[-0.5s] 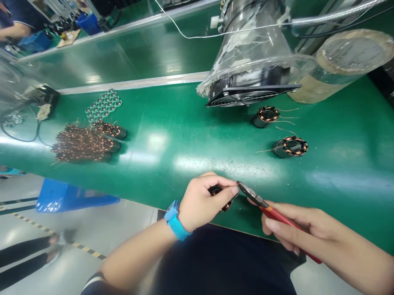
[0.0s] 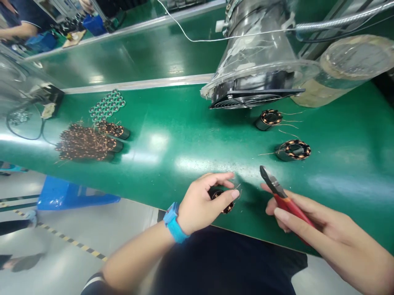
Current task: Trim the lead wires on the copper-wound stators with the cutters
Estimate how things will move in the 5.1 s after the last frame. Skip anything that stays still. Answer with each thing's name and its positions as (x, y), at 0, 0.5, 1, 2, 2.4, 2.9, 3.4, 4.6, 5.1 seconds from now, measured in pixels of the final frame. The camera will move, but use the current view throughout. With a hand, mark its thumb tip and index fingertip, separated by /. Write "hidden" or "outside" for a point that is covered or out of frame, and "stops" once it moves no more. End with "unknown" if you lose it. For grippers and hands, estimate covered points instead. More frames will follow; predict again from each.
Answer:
red-handled cutters: (281, 196) (251, 199) (252, 204) (352, 148) (276, 173) (260, 180) (275, 169) (291, 204) (292, 206)
copper-wound stator: (224, 200) (222, 203) (222, 203) (145, 162) (124, 149) stops
copper-wound stator: (294, 151) (294, 151) (294, 151) (294, 151) (249, 188) (235, 193) (236, 194) (240, 201) (239, 200)
left hand: (235, 192)/(233, 178) (223, 183)/(228, 181) (223, 185)/(230, 185) (159, 162)/(128, 142) (237, 196)/(238, 184) (242, 166)/(248, 167) (239, 182)/(243, 177) (258, 194)/(264, 187) (257, 193)/(263, 188)
right hand: (272, 210)/(261, 200) (256, 210)/(251, 181) (256, 214)/(244, 187) (319, 153)/(321, 144) (261, 184)/(263, 179) (243, 190)/(246, 178) (255, 177)/(256, 168) (296, 213)/(287, 189) (299, 215)/(284, 193)

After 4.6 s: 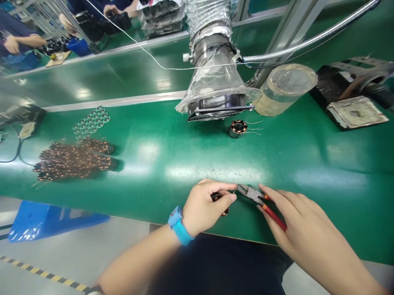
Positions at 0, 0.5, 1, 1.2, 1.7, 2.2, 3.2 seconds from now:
red-handled cutters: (262, 202) (262, 202) (274, 194) (264, 201) (255, 199) (254, 199) (247, 202)
left hand: (234, 195)/(238, 188) (233, 195)/(238, 189) (229, 192)/(233, 183) (224, 189)/(227, 182) (230, 190)/(230, 187) (229, 189)/(231, 186) (221, 187)/(227, 180)
right hand: (266, 209)/(257, 188) (267, 211)/(255, 192) (272, 204)/(265, 178) (263, 208)/(257, 183) (257, 207)/(251, 183) (260, 208)/(247, 185) (240, 211)/(230, 189)

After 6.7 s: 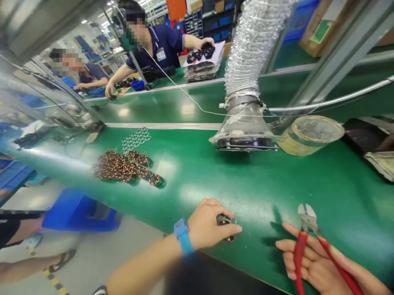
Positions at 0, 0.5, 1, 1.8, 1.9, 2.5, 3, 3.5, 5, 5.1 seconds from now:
red-handled cutters: (311, 238) (270, 251) (265, 248) (265, 245) (265, 245) (271, 233) (261, 232) (264, 238) (254, 231) (256, 234)
left hand: (241, 232)/(234, 222) (245, 224)/(244, 215) (245, 223)/(246, 216) (245, 223)/(247, 219) (244, 222)/(246, 218) (238, 218)/(238, 207) (240, 219)/(242, 213) (243, 221)/(240, 219) (229, 215)/(233, 212) (229, 216)/(234, 212)
right hand: (318, 239)/(283, 228) (271, 251)/(256, 267) (263, 252)/(267, 284) (260, 251)/(259, 275) (259, 250)/(260, 273) (270, 246)/(264, 215) (270, 245)/(257, 216) (264, 247)/(271, 273) (258, 244)/(250, 216) (257, 245)/(248, 218)

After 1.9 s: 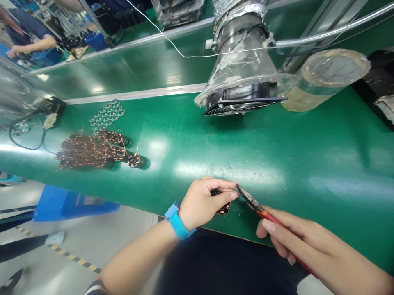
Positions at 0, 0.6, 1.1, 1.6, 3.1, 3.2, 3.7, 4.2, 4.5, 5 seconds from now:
red-handled cutters: (262, 212) (269, 199) (257, 199) (261, 206) (250, 200) (252, 203) stops
left hand: (239, 192)/(241, 187) (232, 188)/(232, 177) (234, 189)/(237, 183) (238, 191)/(235, 189) (223, 187)/(227, 183) stops
right hand: (257, 221)/(255, 238) (267, 212)/(261, 181) (268, 212)/(253, 184) (263, 217)/(267, 237) (255, 213)/(246, 184) (254, 214)/(243, 187) (249, 214)/(256, 233) (248, 212)/(234, 204) (249, 212)/(234, 198) (247, 212)/(234, 196)

